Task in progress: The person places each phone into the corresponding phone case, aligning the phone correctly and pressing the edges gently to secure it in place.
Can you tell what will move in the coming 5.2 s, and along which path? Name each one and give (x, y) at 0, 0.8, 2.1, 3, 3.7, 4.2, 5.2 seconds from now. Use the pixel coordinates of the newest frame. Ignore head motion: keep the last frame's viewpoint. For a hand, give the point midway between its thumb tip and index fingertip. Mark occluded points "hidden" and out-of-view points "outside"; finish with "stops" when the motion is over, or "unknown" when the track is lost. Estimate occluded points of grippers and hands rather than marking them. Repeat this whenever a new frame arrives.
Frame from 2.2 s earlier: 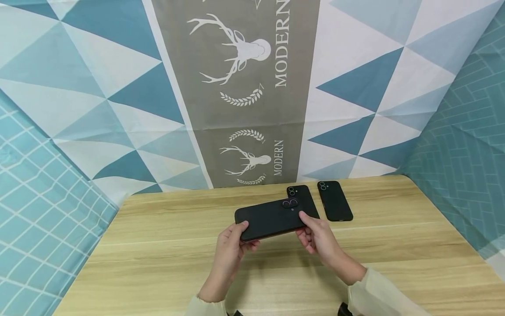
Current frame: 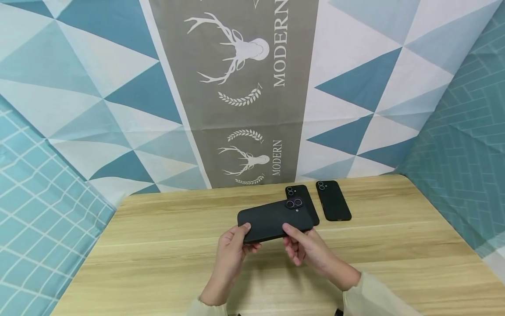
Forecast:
left hand: (249, 229) (257, 231) (257, 235) (256, 234) (258, 239) (258, 239) (234, 234)
right hand: (281, 237) (273, 244) (272, 249) (271, 250) (284, 249) (278, 217) (275, 219)

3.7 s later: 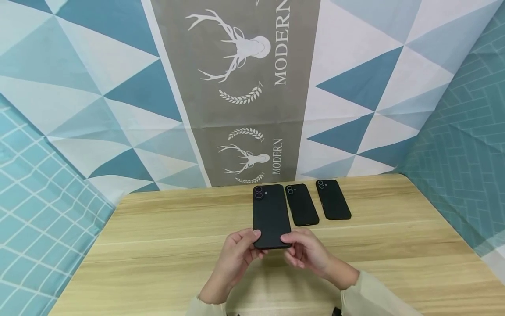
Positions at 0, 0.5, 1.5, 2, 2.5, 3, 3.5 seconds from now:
left hand: (258, 238) (258, 237) (235, 233) (223, 229) (220, 228) stops
right hand: (285, 247) (278, 216) (276, 218) (273, 215) (270, 212) stops

